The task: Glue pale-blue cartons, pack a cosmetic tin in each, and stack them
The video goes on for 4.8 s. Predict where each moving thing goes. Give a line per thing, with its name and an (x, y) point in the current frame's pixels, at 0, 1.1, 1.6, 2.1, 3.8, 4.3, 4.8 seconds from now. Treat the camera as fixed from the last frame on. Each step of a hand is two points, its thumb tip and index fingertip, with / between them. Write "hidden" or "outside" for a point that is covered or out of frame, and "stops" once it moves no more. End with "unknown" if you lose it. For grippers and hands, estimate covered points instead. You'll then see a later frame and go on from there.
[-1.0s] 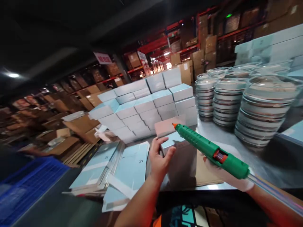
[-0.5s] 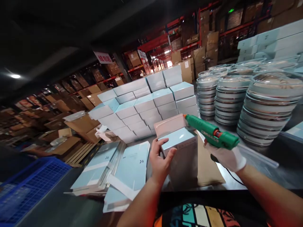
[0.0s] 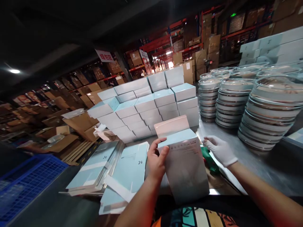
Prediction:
green hot glue gun: (206, 155) (206, 155) (206, 155) (206, 155) (204, 144) (228, 166) (227, 145)
pale-blue carton: hidden (190, 163) (185, 153) (182, 147) (177, 162) (189, 164) (191, 163)
round clear-lidded cosmetic tin: (277, 90) (277, 90) (278, 91) (233, 129) hidden hidden hidden
right hand: (202, 138)/(203, 140) (193, 167)/(187, 136) (284, 88)/(286, 87) (236, 115)/(242, 123) (208, 155)/(205, 153) (217, 167)/(216, 167) (216, 153)/(218, 161)

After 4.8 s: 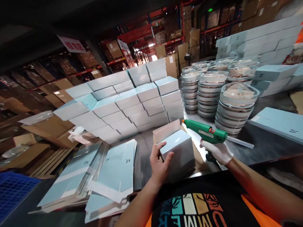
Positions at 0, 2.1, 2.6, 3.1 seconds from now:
green hot glue gun: (206, 131) (204, 129) (192, 137) (198, 136)
pale-blue carton: (176, 151) (172, 151) (182, 153) (192, 155)
left hand: (171, 150)/(166, 144) (163, 148)/(160, 143) unknown
right hand: (198, 139)/(200, 146) (196, 137)/(194, 139) (181, 134)/(183, 133) (185, 163)/(185, 148)

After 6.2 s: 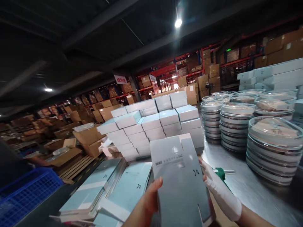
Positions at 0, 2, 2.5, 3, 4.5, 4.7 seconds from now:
green hot glue gun: (219, 173) hidden (221, 159) (214, 181) (218, 183) (218, 183)
pale-blue carton: (180, 183) (182, 188) (184, 185) (188, 198) hidden (178, 166)
round clear-lidded cosmetic tin: (276, 132) (276, 132) (276, 132) (276, 132) hidden (278, 114)
left hand: (163, 178)/(179, 180) (177, 175)/(171, 164) (179, 177)/(172, 167) (168, 171)/(166, 163) unknown

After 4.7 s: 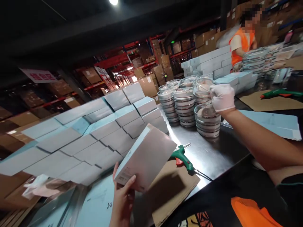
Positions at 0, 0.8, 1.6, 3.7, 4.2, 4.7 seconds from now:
green hot glue gun: (179, 154) (179, 154) (179, 154) hidden (178, 147) (176, 151)
pale-blue carton: (146, 158) (158, 164) (166, 168) (155, 176) (155, 171) (153, 173)
round clear-lidded cosmetic tin: (205, 90) (154, 146) (161, 158) hidden hidden hidden
left hand: (135, 173)/(119, 163) (150, 184)/(138, 172) (166, 194)/(154, 177) (154, 173)/(145, 167) (148, 172)/(141, 167) (135, 173)/(135, 167)
right hand: (210, 94)/(209, 95) (174, 133)/(175, 136) (166, 153)/(160, 130) unknown

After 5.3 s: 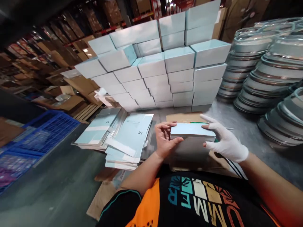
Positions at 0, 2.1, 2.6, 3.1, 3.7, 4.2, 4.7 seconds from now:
pale-blue carton: (192, 144) (82, 43) (72, 37) (80, 41) stops
pale-blue carton: (132, 134) (132, 134) (132, 134) (134, 135) (157, 129) (188, 139) (210, 142)
left hand: (182, 140)/(173, 127) (67, 39)/(72, 48) (69, 43)/(79, 56) (134, 130)/(127, 126) (142, 121)/(143, 122) (168, 141)/(172, 130) (189, 145)/(163, 117)

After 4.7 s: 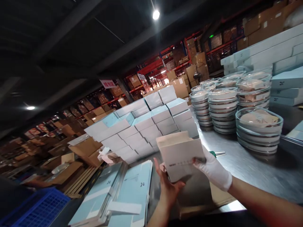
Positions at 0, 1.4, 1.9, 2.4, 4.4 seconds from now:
green hot glue gun: (213, 154) hidden hidden (206, 157) (207, 162)
pale-blue carton: (185, 167) (170, 178) (174, 177) (174, 180) (175, 151)
left hand: (180, 178)/(156, 159) (160, 169)/(154, 161) (171, 171)/(162, 163) (160, 168)/(156, 160) (170, 172)/(156, 159)

